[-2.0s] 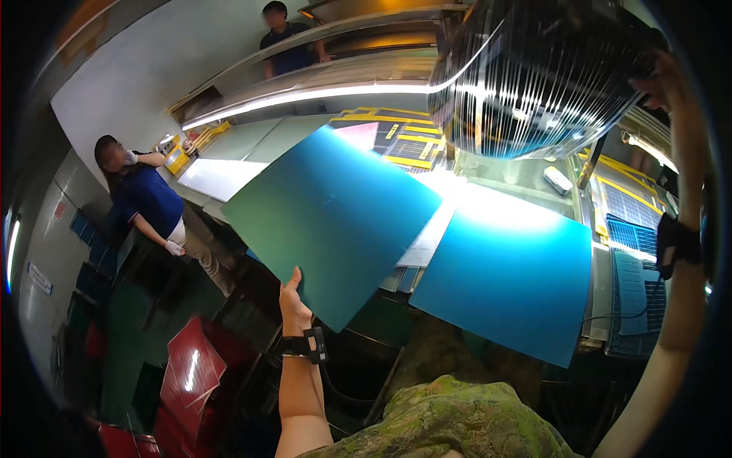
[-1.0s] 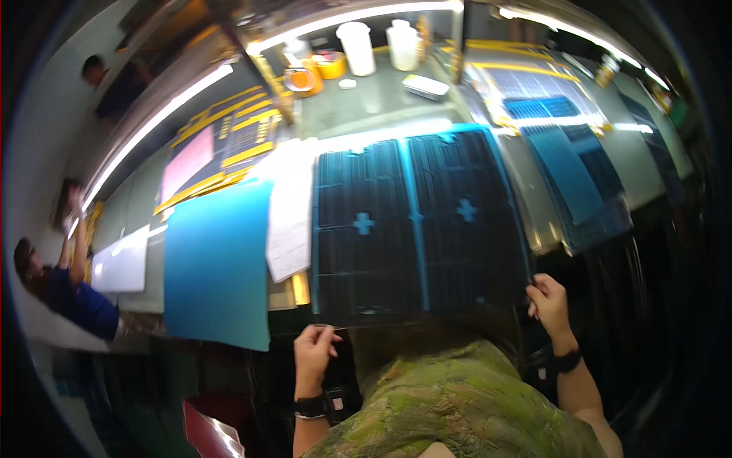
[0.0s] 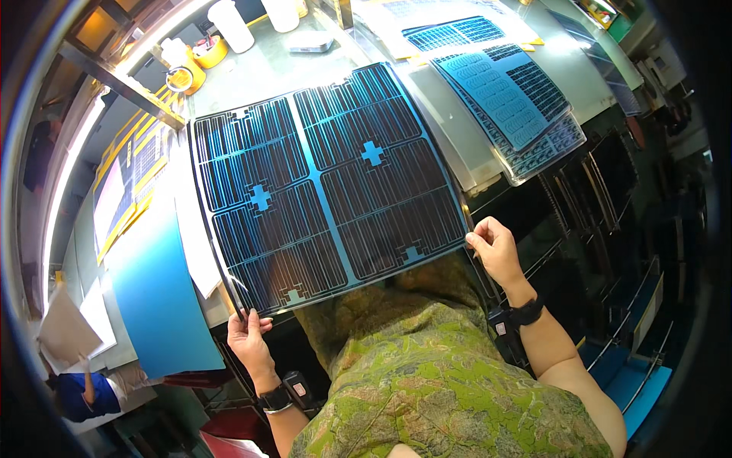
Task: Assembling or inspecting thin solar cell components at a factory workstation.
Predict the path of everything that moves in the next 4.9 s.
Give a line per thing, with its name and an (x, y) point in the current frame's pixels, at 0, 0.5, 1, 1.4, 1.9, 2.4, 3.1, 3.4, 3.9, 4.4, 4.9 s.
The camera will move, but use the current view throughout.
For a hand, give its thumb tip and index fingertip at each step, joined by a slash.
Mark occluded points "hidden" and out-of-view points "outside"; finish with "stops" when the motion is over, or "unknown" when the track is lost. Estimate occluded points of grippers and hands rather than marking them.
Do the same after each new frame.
right hand: (469, 237)/(476, 240) (469, 235)/(477, 237) (470, 232)/(478, 233) (471, 233)/(479, 236) (481, 223)/(489, 224) (471, 232)/(479, 236) (480, 222)/(488, 223) (473, 235)/(480, 237) (468, 234)/(475, 238) (480, 228)/(487, 232) (480, 227)/(486, 230)

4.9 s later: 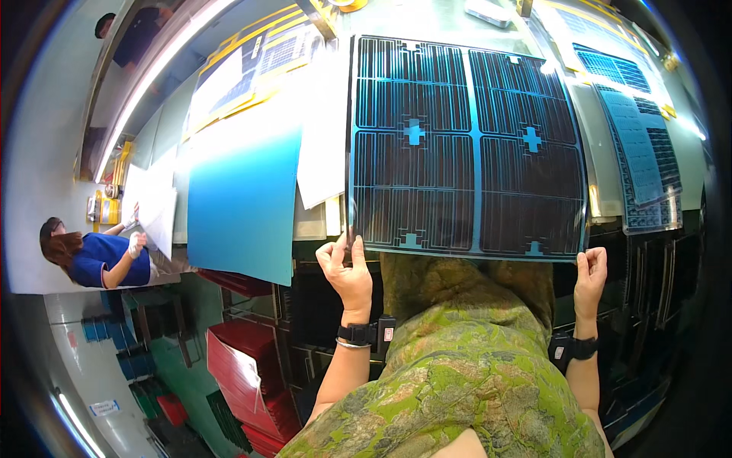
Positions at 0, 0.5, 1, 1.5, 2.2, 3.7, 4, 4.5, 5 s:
blue backing sheet: (476, 144) (476, 144) (476, 144) (476, 144) (476, 144) (471, 151) (473, 151) (468, 154) (554, 73)
black striped transparent film: (471, 145) (472, 153) (472, 151) (470, 158) (465, 162) (470, 153) (474, 154) (469, 161) (534, 78)
left hand: (360, 241)/(349, 230) (349, 245)/(354, 248) (348, 244)/(351, 243) (355, 263)/(358, 269) (383, 103)/(361, 84) (357, 258)/(371, 259) (377, 258)/(382, 262) (373, 252)/(374, 269) (368, 235)/(375, 238)
right hand: (581, 254)/(585, 260) (582, 249)/(581, 249) (573, 250)/(576, 264) (553, 153)/(555, 120) (545, 103)/(548, 74) (583, 241)/(575, 239) (588, 240)/(588, 251) (587, 232)/(579, 227) (641, 258)/(642, 222)

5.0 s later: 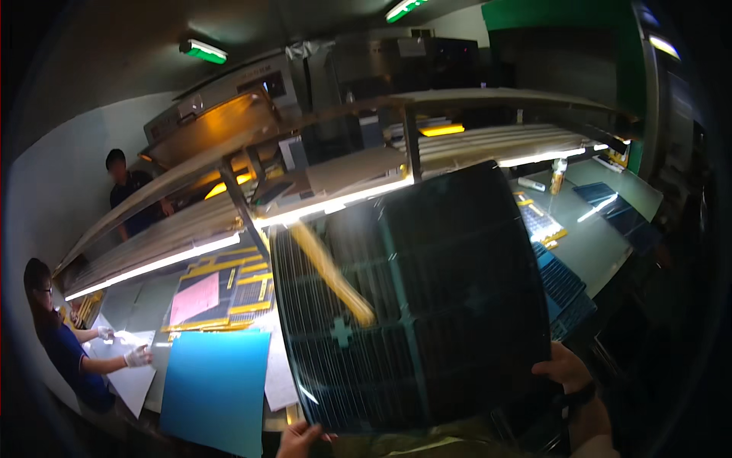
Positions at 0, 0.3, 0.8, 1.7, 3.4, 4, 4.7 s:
blue backing sheet: (409, 309) (457, 116) hidden hidden hidden hidden hidden
black striped transparent film: (409, 309) (456, 117) hidden hidden hidden hidden hidden
transparent film with black grid blocks: (558, 286) (558, 286) (558, 286) (525, 306) (535, 305) stops
blue backing sheet: (556, 292) (556, 292) (556, 292) (539, 299) (531, 307) stops
left hand: (317, 425)/(323, 428) (319, 272)/(339, 266) (368, 376)/(368, 371) (464, 399)/(463, 397) (402, 377)/(409, 348) (392, 366)/(407, 341) (435, 385)/(430, 354)
right hand: (531, 371)/(522, 350) (550, 213)/(540, 198) (490, 105)/(478, 110) (532, 383)/(537, 356) unknown

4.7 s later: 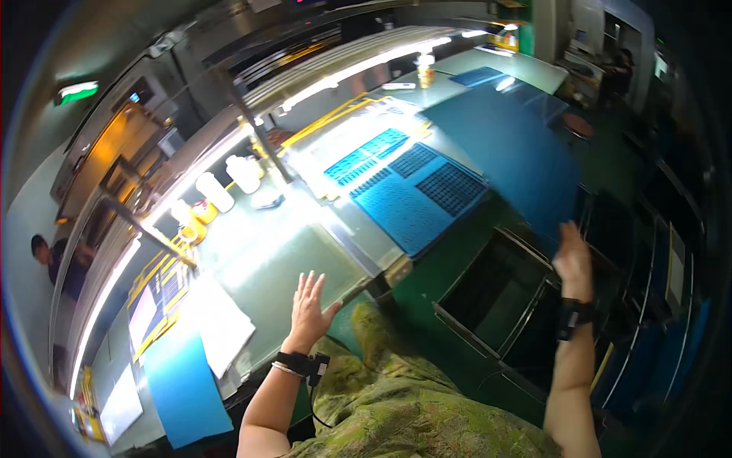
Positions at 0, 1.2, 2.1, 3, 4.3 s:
plain blue sheet: (515, 155) (298, 293) (285, 290) stops
transparent film with black grid blocks: (420, 195) (412, 195) (412, 199) (427, 194) (412, 222)
blue backing sheet: (414, 200) (407, 200) (407, 203) (423, 199) (410, 227)
left hand: (335, 305)/(317, 276) (247, 343)/(248, 338) (363, 282)/(356, 254) (443, 322)/(442, 293) (397, 292)/(398, 306)
right hand: (578, 237)/(575, 220) (423, 272)/(421, 238) (419, 282)/(422, 251) (476, 212)/(477, 219) (465, 249)/(465, 249)

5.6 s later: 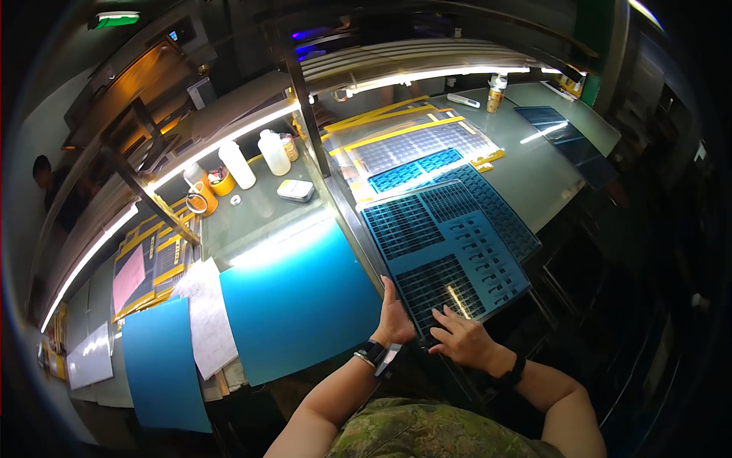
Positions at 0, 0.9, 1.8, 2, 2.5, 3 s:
transparent film with black grid blocks: (444, 254) (375, 185) (295, 302) stops
left hand: (384, 275)/(431, 274) (355, 263)/(381, 267) (252, 369)/(250, 365) (248, 370)/(244, 364) (254, 377)/(249, 370) (251, 375)/(249, 376)
right hand: (432, 350)/(439, 332) (535, 240)/(526, 232) (396, 324)/(402, 317) stops

